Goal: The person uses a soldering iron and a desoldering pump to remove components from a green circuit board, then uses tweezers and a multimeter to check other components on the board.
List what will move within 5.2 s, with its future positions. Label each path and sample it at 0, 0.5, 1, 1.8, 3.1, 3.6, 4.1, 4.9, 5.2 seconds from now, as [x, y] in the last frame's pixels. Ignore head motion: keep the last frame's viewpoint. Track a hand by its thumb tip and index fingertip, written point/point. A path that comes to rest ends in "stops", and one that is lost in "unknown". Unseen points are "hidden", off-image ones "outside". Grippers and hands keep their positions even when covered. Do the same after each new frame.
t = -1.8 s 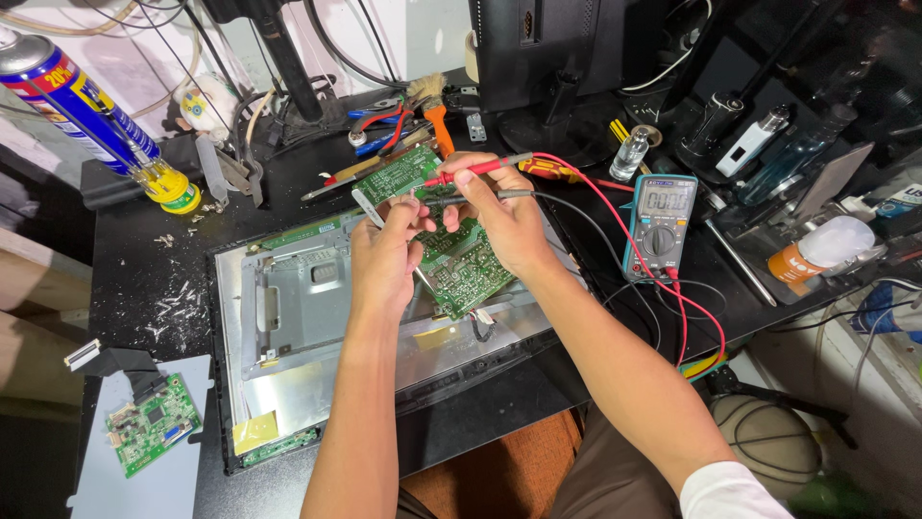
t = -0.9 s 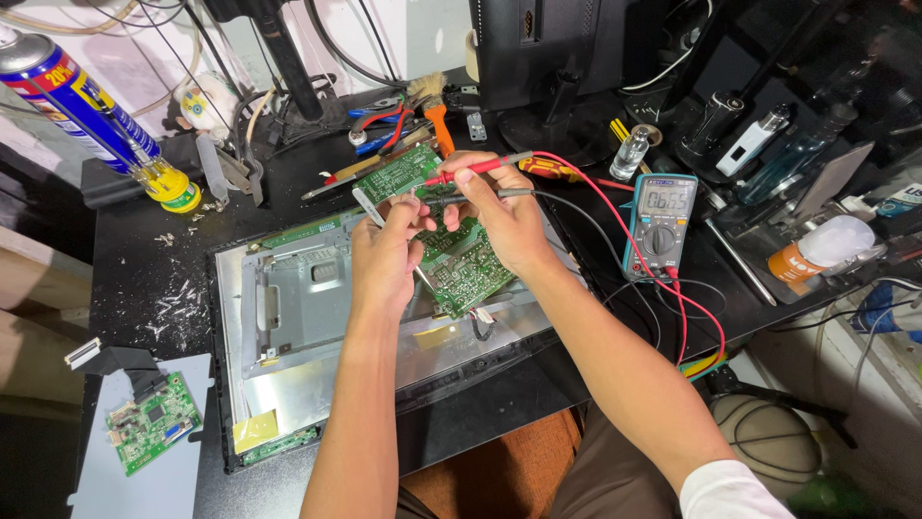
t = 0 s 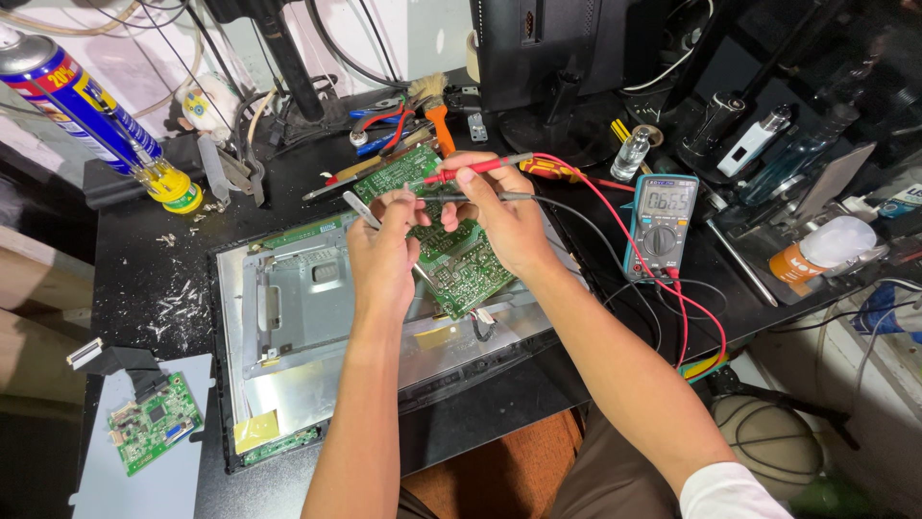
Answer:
green and tan power circuit board: [444, 238] [444, 238] [444, 238] [444, 238] [444, 238] [433, 231] [436, 238] [393, 217] [349, 223]
red and black multimeter probes: [483, 177] [549, 153] [572, 177] [536, 182] stops
metal tweezers: [382, 231] [364, 233] [362, 228] [372, 223] [350, 203] [301, 274] hidden hidden hidden
left hand: [406, 198]/[415, 205] [390, 199]/[396, 194] [401, 199]/[381, 168] [399, 188]/[412, 190] [352, 194]/[342, 168] [312, 256]/[283, 258] [363, 254]/[345, 253] [358, 212]/[334, 205] [318, 205]/[339, 195]
right hand: [467, 172]/[450, 166] [548, 137]/[534, 137] [553, 152]/[549, 154] [518, 142]/[503, 140] [470, 174]/[471, 171] [466, 181]/[469, 177] [465, 193]/[468, 188] [431, 178]/[429, 177] [372, 190]/[379, 189]

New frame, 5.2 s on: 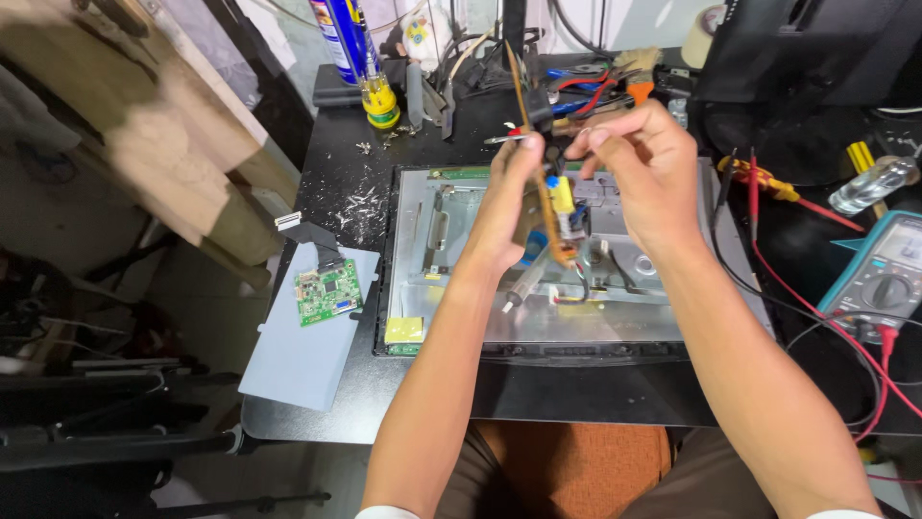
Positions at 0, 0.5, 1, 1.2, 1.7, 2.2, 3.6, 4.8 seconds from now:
green and tan power circuit board: [545, 166] [484, 134] [468, 134] [470, 134] [471, 136] stops
tiny electronic component: hidden [546, 168] [535, 203] [529, 211] [527, 206] [527, 204] [529, 208] [531, 211]
left hand: [531, 139]/[533, 139] [413, 132]/[518, 96] [398, 134]/[499, 96] [402, 132]/[502, 96] [410, 131]/[503, 99] [411, 129]/[501, 99] [419, 132]/[496, 104] [421, 133]/[504, 109]
right hand: [592, 136]/[599, 137] [571, 176]/[563, 167] [551, 212]/[539, 189] [542, 222]/[538, 200] [538, 218]/[536, 204] [537, 213]/[536, 201] [536, 217]/[536, 201] [542, 221]/[534, 200]

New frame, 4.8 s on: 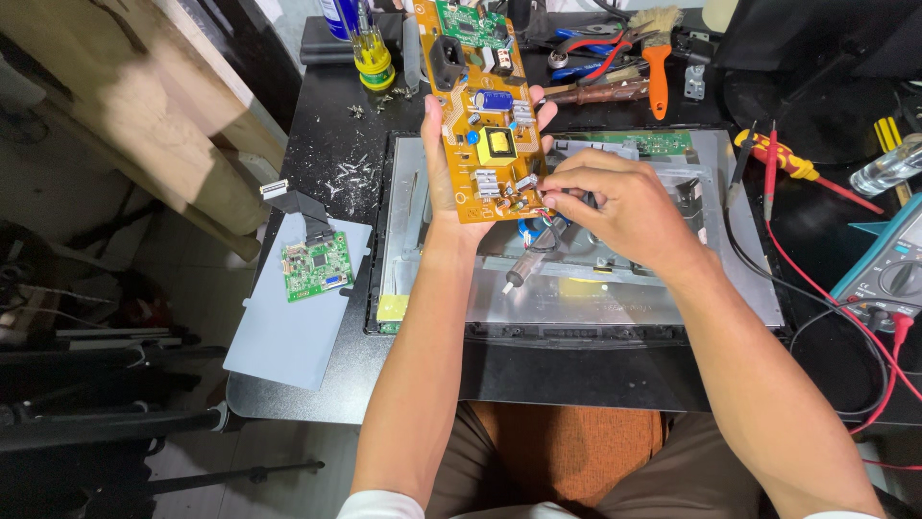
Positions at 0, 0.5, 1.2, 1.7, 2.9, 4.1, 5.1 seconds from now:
left hand: [421, 99]/[514, 76] [424, 97]/[516, 77] [399, 102]/[503, 62] [407, 102]/[528, 67] stops
right hand: [550, 203]/[543, 180] [549, 203]/[547, 181] [557, 177]/[547, 169] [527, 209]/[521, 206] [529, 210]/[517, 202] [533, 207]/[522, 201] [542, 198]/[523, 197]

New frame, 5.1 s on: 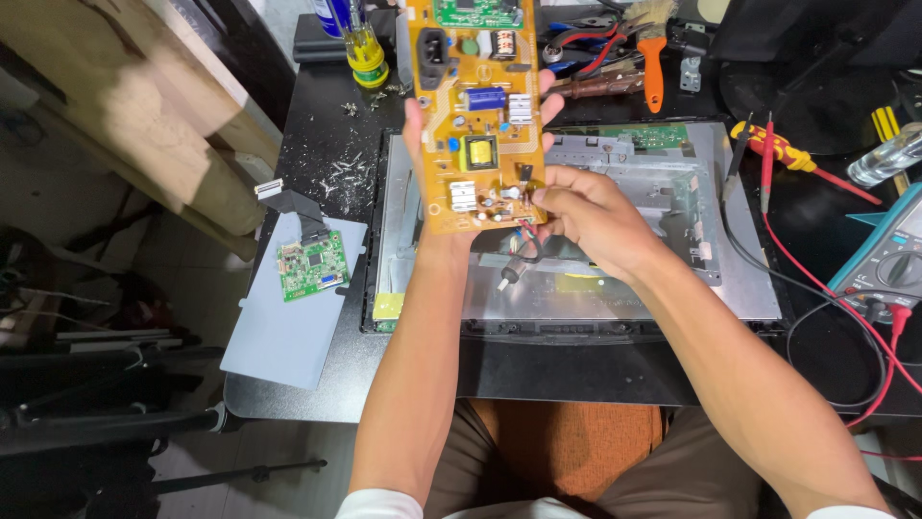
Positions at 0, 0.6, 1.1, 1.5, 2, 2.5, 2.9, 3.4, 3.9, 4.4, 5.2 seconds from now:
green and tan power circuit board: [477, 105] [490, 115] [486, 112] [486, 110] [483, 112] [493, 116] [485, 115] [481, 108] [474, 91] [568, 68] [591, 84]
left hand: [401, 97]/[517, 60] [410, 100]/[528, 68] [408, 98]/[527, 68] [405, 98]/[524, 64] [402, 101]/[526, 63] [413, 103]/[535, 69] [406, 102]/[526, 64] [406, 103]/[517, 63] [454, 101]/[441, 81] [538, 139]/[505, 70] [542, 144]/[523, 70]
right hand: [538, 193]/[519, 192] [529, 202]/[510, 203] [526, 213]/[507, 205] [531, 207]/[509, 202] [542, 195]/[517, 193] [529, 208]/[518, 214] [541, 193]/[516, 195] [537, 199]/[524, 193] [551, 180]/[564, 127] [644, 136]/[658, 102] [692, 132]/[664, 139]

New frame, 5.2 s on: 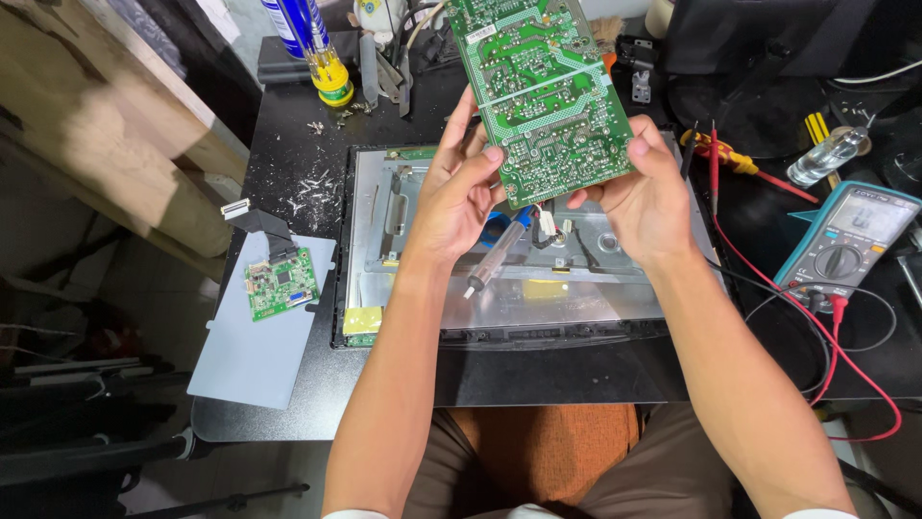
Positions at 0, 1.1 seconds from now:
green and tan power circuit board: [542, 94] [586, 135]
left hand: [498, 152]/[479, 81] [533, 182]/[522, 130]

